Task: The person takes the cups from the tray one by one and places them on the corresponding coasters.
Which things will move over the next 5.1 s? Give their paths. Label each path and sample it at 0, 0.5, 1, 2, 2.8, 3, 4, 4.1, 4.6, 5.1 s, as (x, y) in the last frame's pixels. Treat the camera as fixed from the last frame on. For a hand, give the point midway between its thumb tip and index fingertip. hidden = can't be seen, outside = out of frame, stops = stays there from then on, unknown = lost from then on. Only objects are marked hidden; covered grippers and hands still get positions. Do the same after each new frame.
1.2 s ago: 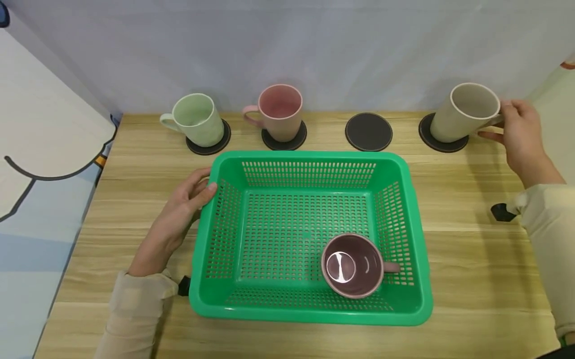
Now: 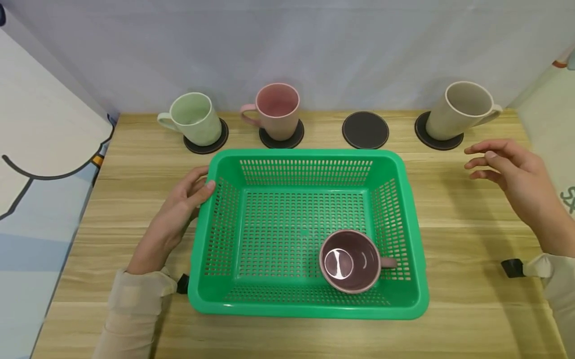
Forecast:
dark purple mug: (349, 261) (349, 261) (349, 261) (349, 261) (336, 261) (332, 261) (311, 262) (311, 262) (314, 258) (320, 245)
right hand: (462, 152) (437, 174) (400, 213) (362, 257) (356, 258) (352, 258) (337, 261) (336, 258) (335, 249) (350, 242)

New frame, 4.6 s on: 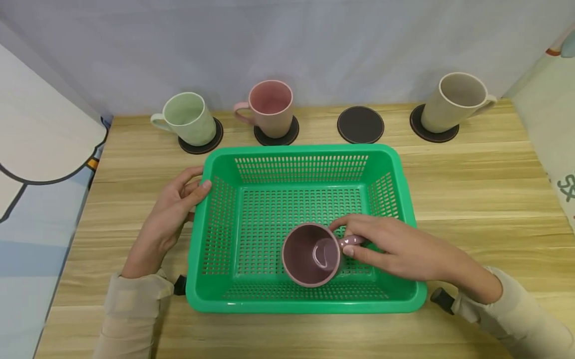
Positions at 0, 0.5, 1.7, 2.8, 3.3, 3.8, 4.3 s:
dark purple mug: (313, 254) (318, 241) (346, 201) (389, 122) (385, 105) (380, 100) (374, 102)
right hand: (333, 244) (347, 236) (374, 205) (408, 133) (402, 114) (394, 108) (391, 108)

